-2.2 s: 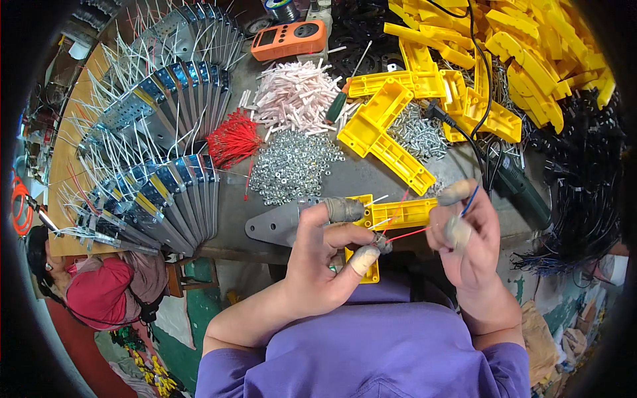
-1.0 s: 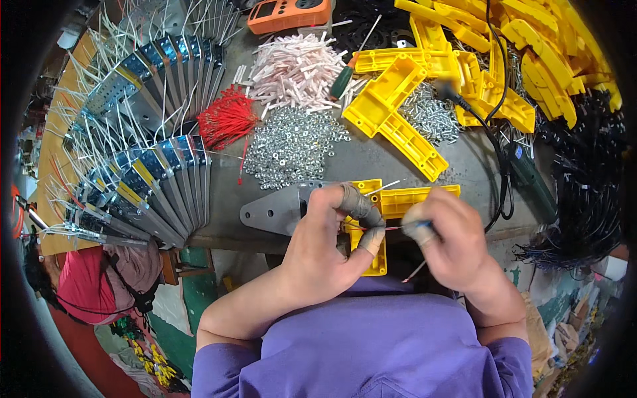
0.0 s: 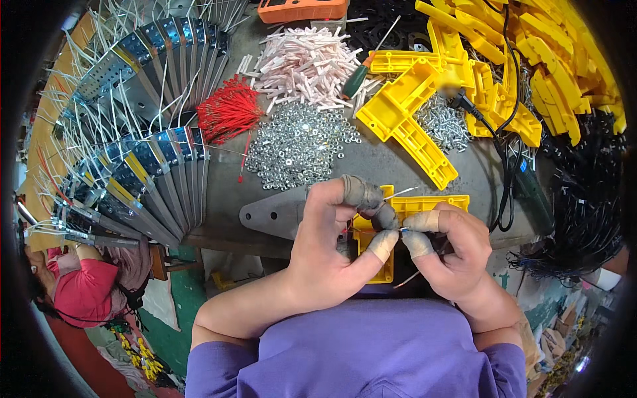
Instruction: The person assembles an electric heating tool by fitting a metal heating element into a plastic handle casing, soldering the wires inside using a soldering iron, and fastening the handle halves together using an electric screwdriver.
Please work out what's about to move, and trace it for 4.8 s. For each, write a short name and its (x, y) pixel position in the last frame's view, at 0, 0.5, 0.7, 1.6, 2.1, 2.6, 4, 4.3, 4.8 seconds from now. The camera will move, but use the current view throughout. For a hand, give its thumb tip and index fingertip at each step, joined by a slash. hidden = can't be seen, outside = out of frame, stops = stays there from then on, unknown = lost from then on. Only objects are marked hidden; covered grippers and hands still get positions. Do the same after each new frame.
left hand: (387, 239)/(362, 193) (387, 240)/(366, 190) (386, 245)/(369, 200) (381, 244)/(396, 226) (383, 244)/(387, 218) (380, 197)/(367, 134) (389, 205)/(379, 159) (390, 210)/(376, 161) (393, 219)/(379, 168)
right hand: (407, 235)/(413, 224) (406, 236)/(410, 217) (405, 243)/(408, 225) (409, 247)/(415, 223) (407, 245)/(412, 227) (413, 227)/(413, 217) (427, 308)/(421, 295) (426, 233)/(419, 221) (418, 214)/(417, 197)

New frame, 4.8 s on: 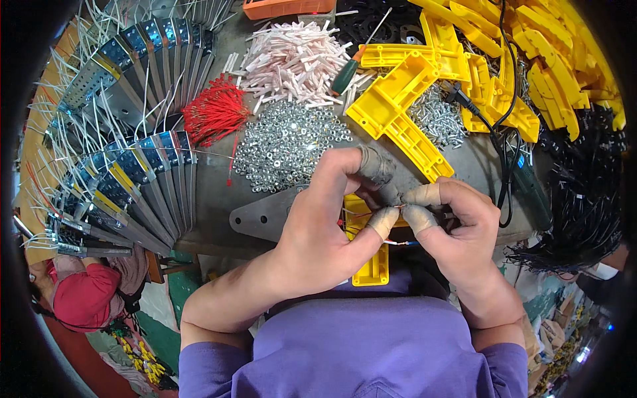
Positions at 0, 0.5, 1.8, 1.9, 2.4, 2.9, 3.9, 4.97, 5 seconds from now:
yellow lower handle half: (370, 264) (370, 264) (370, 264) (379, 267) (394, 214) (371, 214) stops
metal heating element: (264, 217) (264, 217) (264, 217) (264, 217) (258, 222) (317, 244) stops
black power cord: (505, 183) (505, 185) (504, 186) (506, 187) (510, 179) (500, 138) (512, 167) stops
black and orange soldering iron: hidden hidden hidden hidden hidden hidden (516, 26) (530, 216) (528, 215)
thin solder wire: hidden hidden hidden hidden hidden hidden (326, 179) (343, 196) (341, 197)
left hand: (387, 220)/(371, 169) (379, 228)/(374, 182) (381, 219)/(402, 202) (381, 217)/(401, 191) (368, 210)/(371, 179) (261, 176)/(268, 157) (266, 199)/(267, 198) (305, 217)/(310, 206) (305, 217)/(310, 206)
right hand: (412, 215)/(411, 198) (409, 213)/(413, 206) (403, 227)/(413, 209) (401, 231)/(415, 205) (461, 234)/(474, 191) (472, 192)/(475, 145) (535, 38)/(537, 25) (585, 236)/(585, 207) (583, 235)/(583, 206)

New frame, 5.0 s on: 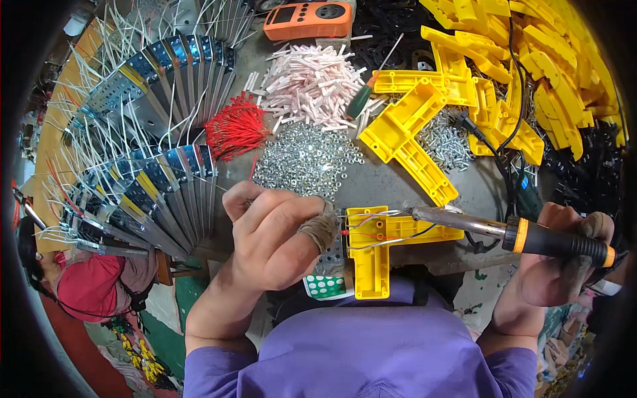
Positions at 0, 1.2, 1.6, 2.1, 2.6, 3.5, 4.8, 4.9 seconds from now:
black power cord: (509, 191) (509, 191) (509, 191) (509, 191) (509, 191) (509, 191) (517, 200) (517, 203)
black and orange soldering iron: (527, 237) (529, 241) (530, 244) (529, 269) (528, 272) (557, 194) outside outside
thin solder wire: (353, 215) (360, 212) (363, 214) (243, 195) (245, 195) hidden hidden hidden
left hand: (319, 232)/(325, 222) (322, 218)/(329, 223) (326, 219)/(331, 224) (342, 253)/(345, 257) (343, 253)/(348, 253) (346, 212)/(355, 209) (415, 231)/(421, 191) (403, 232)/(407, 191)
right hand: (579, 256)/(582, 228) (577, 262)/(583, 233) (577, 263)/(582, 232) (573, 288)/(579, 266) (571, 289)/(575, 269) (598, 213)/(603, 178) (440, 234)/(450, 220) (439, 237)/(448, 227)

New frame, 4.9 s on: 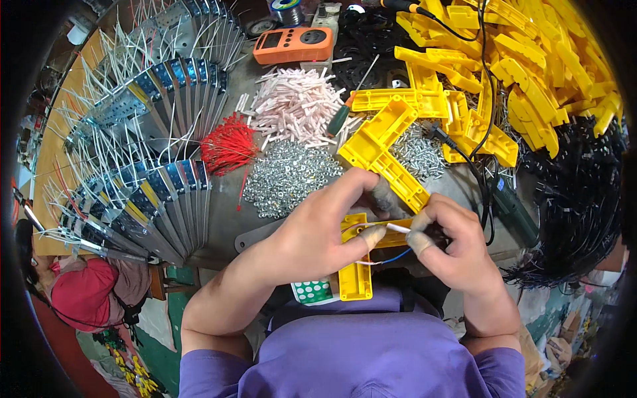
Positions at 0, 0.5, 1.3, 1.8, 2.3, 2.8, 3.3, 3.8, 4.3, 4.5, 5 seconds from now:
black power cord: (486, 201) (479, 199) (482, 201) (482, 203) (482, 200) (459, 186) stops
left hand: (378, 235)/(379, 198) (409, 274)/(410, 255) (369, 251)/(363, 209) (355, 235)/(365, 203) (348, 243)/(367, 212) (352, 248)/(371, 223) (357, 248)/(372, 215) (360, 252)/(370, 213) (366, 238)/(365, 196) (437, 281)/(437, 253) (394, 269)/(386, 215)
right hand: (413, 239)/(421, 229) (419, 219)/(406, 207) (403, 241)/(405, 232) (406, 262)/(406, 249) (407, 238)/(404, 220) (334, 117)/(330, 114) (561, 192)/(537, 193) (445, 207)/(439, 261) (386, 269)/(414, 258) (360, 238)/(401, 244) (356, 232)/(398, 261)

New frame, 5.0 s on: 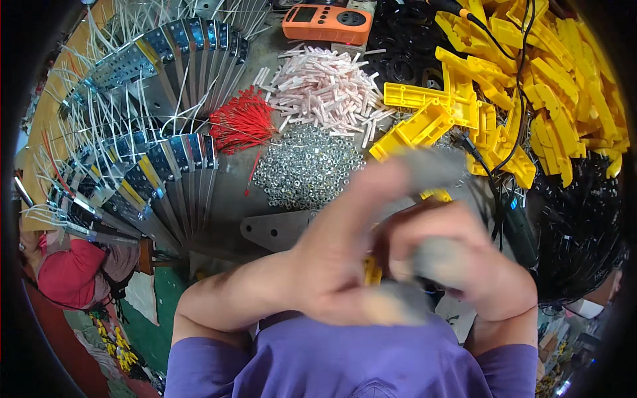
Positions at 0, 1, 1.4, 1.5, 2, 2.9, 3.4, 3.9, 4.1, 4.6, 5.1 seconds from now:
yellow lower handle half: (372, 269) (372, 269) (372, 269) (372, 269) (411, 249) (392, 238) (392, 238) (392, 238) (392, 238) (392, 238) hidden
metal heating element: (276, 230) (276, 230) (276, 230) (276, 230) (262, 224) (304, 230) stops
black power cord: (498, 204) (498, 204) (503, 221) (503, 219) (506, 217) (504, 228) (506, 221) stops
yellow upper handle half: (416, 134) (416, 134) (416, 134) (416, 134) (416, 134) (416, 134) (428, 167) (525, 283) (485, 270) (530, 268) (394, 257)
left hand: (434, 289)/(439, 234) (359, 262)/(378, 219) (367, 285)/(390, 263) (383, 297)/(404, 278) (357, 250)/(380, 219) (356, 310)/(374, 296) (365, 303)/(385, 286) (365, 300)/(386, 282) (365, 299)/(384, 283) (368, 299)/(385, 283) (363, 311)/(387, 288)
right hand: (439, 267)/(440, 282) (384, 291)/(391, 247) (469, 290)/(478, 267) (468, 281)/(479, 264) (461, 265)/(468, 254) (399, 260)/(386, 240) (432, 197)/(450, 164) (480, 250)/(485, 236) (471, 264)/(475, 242) (488, 259)/(501, 223) (402, 263)/(419, 219)

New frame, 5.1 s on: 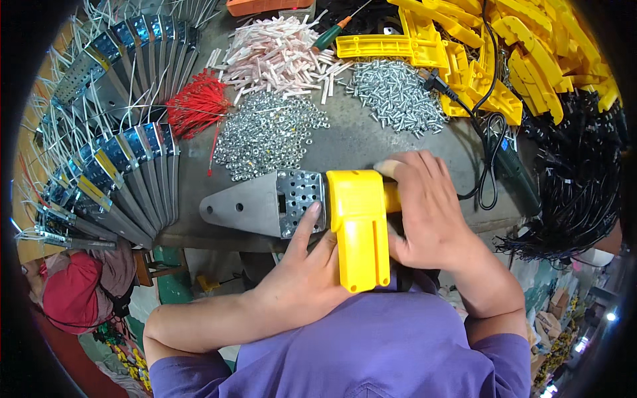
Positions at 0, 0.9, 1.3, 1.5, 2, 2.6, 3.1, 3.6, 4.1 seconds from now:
metal heating element: (269, 204) (242, 206) (245, 210) (251, 208) (285, 193) stops
yellow upper handle half: (362, 211) (361, 208) (364, 205) (371, 205) (373, 200) stops
left hand: (352, 285)/(373, 255) (346, 249)/(384, 229) (354, 271)/(377, 234) (359, 276)/(381, 231) (377, 275)/(392, 217) (340, 83)/(363, 62) (348, 208)/(355, 166) (337, 283)/(334, 257) (346, 293)/(362, 265)
right hand: (383, 224)/(390, 170) (409, 209)/(390, 181) (410, 203)/(398, 172) (415, 201)/(404, 171) (429, 137)/(427, 123) (415, 235)/(420, 226) (403, 264)/(403, 256) (432, 152)/(426, 139) (460, 201)/(458, 187)

